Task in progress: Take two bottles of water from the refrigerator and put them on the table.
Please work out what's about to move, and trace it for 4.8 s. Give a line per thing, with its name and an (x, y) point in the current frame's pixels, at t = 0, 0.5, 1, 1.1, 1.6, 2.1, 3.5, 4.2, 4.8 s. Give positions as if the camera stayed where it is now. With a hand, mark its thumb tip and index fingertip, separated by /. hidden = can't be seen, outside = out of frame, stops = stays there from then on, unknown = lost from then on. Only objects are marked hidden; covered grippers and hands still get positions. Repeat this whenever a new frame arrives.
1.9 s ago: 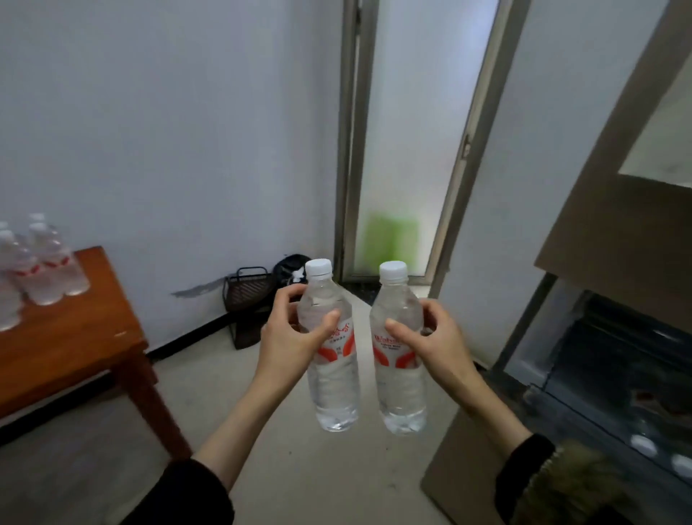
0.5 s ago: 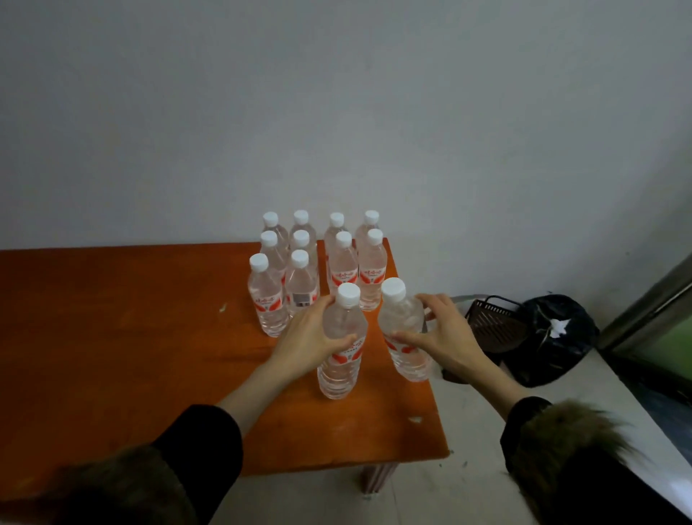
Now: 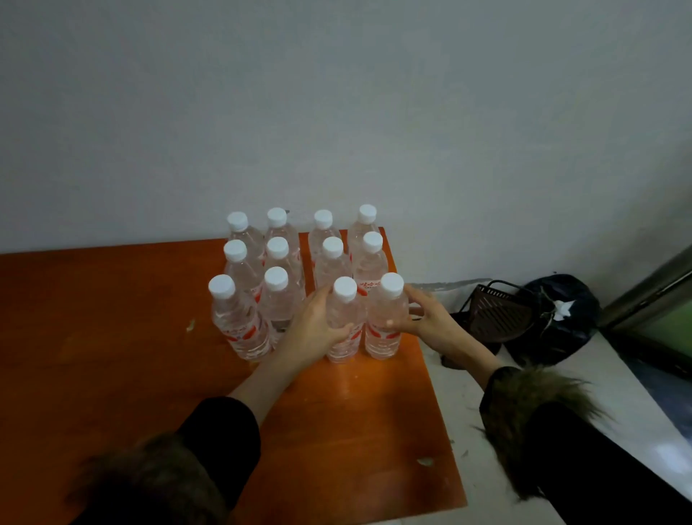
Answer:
left hand: (359, 325)/(341, 280) (353, 314)/(336, 273) (353, 316)/(335, 270) (353, 324)/(339, 280) (538, 384)/(556, 271) unknown
right hand: (381, 320)/(384, 287) (379, 307)/(382, 276) (370, 311)/(382, 282) (376, 315)/(392, 285) (607, 396)/outside unknown

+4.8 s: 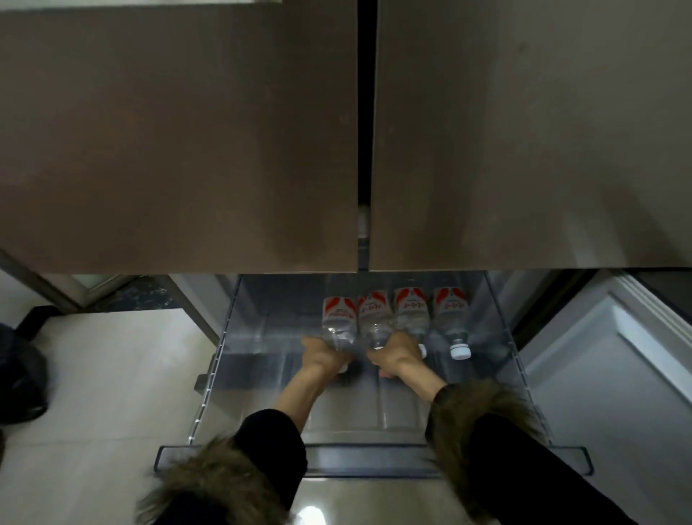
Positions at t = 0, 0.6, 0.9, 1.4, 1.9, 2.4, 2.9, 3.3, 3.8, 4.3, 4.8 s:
clear water bottle with red label: (339, 319) (305, 371) (303, 377) (313, 373) (307, 372) (181, 378) outside hidden hidden hidden hidden
clear water bottle with red label: (375, 316) (381, 368) (381, 384) (376, 379) (366, 378) (340, 393) outside hidden hidden hidden hidden
left hand: (359, 345)/(333, 343) (305, 322)/(282, 311) (310, 332)/(291, 323) (331, 374)/(304, 318) (325, 368)/(287, 322) (179, 310)/(127, 233) outside unknown
right hand: (366, 350)/(377, 353) (394, 322)/(416, 320) (383, 333)/(406, 326) (360, 383)/(376, 331) (356, 384)/(375, 340) (335, 348)/(357, 270) outside unknown

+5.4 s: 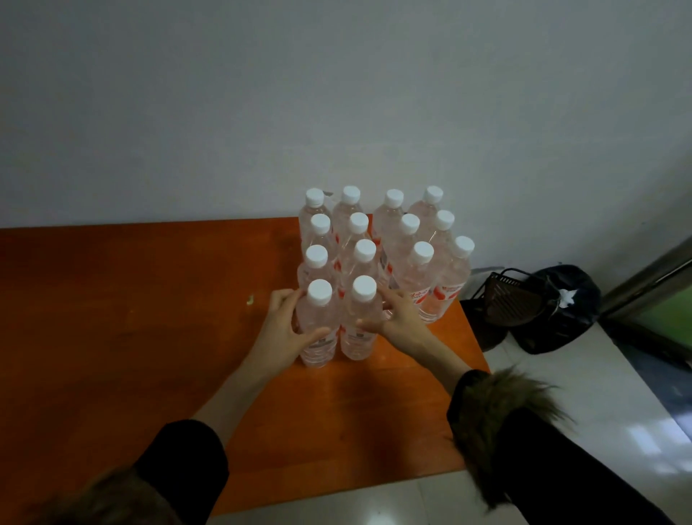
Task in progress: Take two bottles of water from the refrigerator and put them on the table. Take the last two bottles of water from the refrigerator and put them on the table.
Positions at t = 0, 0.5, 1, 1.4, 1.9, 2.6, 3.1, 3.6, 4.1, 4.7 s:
left hand: (331, 328)/(308, 283) (331, 326)/(301, 291) (398, 345)/(361, 265) outside unknown
right hand: (353, 321)/(364, 284) (358, 318)/(373, 289) (445, 345)/(469, 275) outside unknown

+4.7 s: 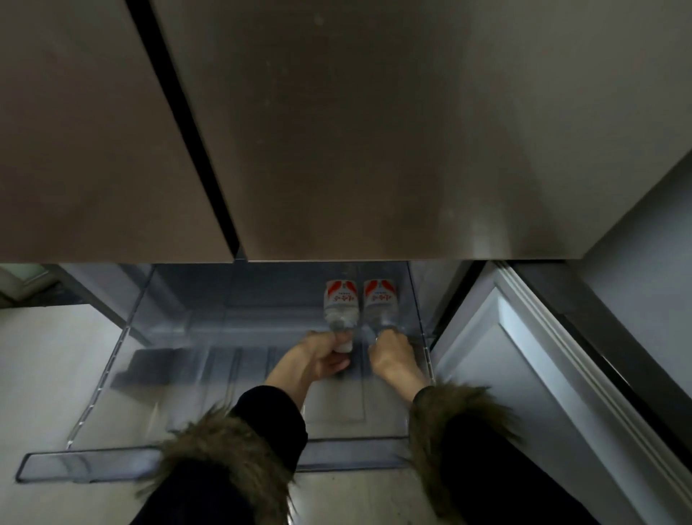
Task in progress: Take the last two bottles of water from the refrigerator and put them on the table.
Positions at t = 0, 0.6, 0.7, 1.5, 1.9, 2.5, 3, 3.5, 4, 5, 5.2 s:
clear water bottle with red label: (342, 303) (315, 302) (310, 316) (296, 356) (299, 357) (274, 358) (68, 454) hidden hidden hidden hidden
clear water bottle with red label: (381, 302) (372, 305) (375, 315) (381, 374) (384, 371) (377, 369) (181, 500) hidden hidden hidden hidden
left hand: (352, 337)/(348, 341) (311, 321)/(285, 325) (295, 323)/(271, 325) (300, 324)/(279, 304) (319, 373)/(289, 311) (288, 372)/(256, 306) outside unknown
right hand: (375, 339)/(380, 339) (365, 341)/(376, 346) (375, 339)/(385, 353) (383, 310)/(408, 312) (370, 370)/(395, 331) (354, 364)/(403, 307) (134, 449)/(174, 369) unknown

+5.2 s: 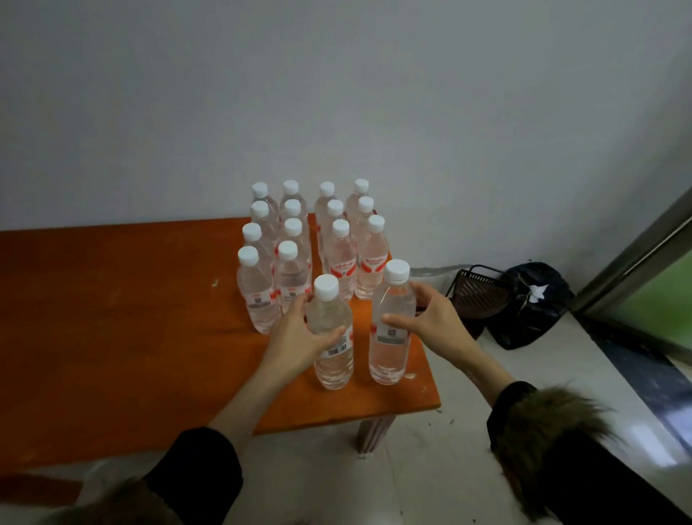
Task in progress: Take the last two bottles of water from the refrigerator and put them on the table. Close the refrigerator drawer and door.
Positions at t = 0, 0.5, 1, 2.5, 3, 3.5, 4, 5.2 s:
clear water bottle with red label: (331, 333) (341, 285) (341, 278) hidden hidden hidden hidden hidden
clear water bottle with red label: (391, 324) (375, 282) (371, 275) hidden hidden hidden hidden hidden
left hand: (348, 324)/(319, 286) (358, 287)/(337, 254) (355, 281)/(333, 251) unknown
right hand: (379, 317)/(399, 280) (368, 283)/(380, 257) (365, 279)/(378, 250) unknown

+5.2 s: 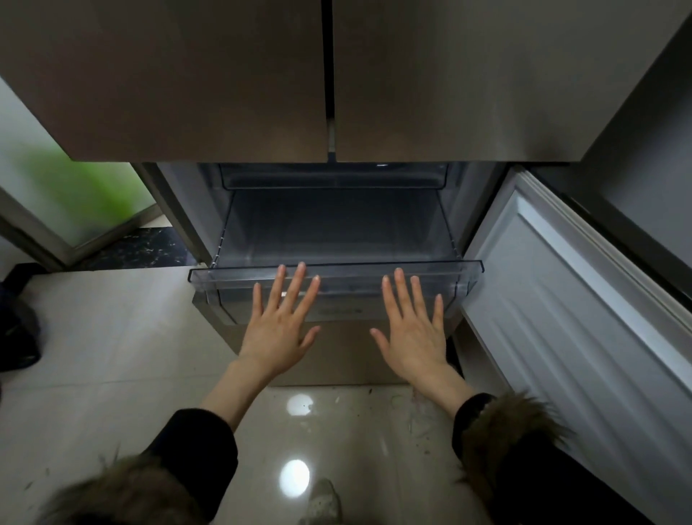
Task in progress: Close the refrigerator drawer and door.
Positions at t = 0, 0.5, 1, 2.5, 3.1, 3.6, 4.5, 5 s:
clear plastic refrigerator drawer: (336, 260) (338, 234) (338, 226) (321, 210) (321, 210) (321, 210) (321, 210) hidden
brown refrigerator door with white lining: (584, 325) (584, 325) (584, 325) (584, 325) (599, 385) (513, 417) (366, 305) (371, 264)
left hand: (323, 322)/(315, 273) (321, 256)/(314, 212) (316, 250)/(303, 215) (534, 524)/(544, 429) outside outside outside/(40, 451) (45, 306)/(57, 255)
right hand: (372, 324)/(394, 274) (364, 262)/(378, 217) (371, 255)/(377, 213) outside outside outside (149, 498)/(135, 405) (183, 312)/(166, 264)

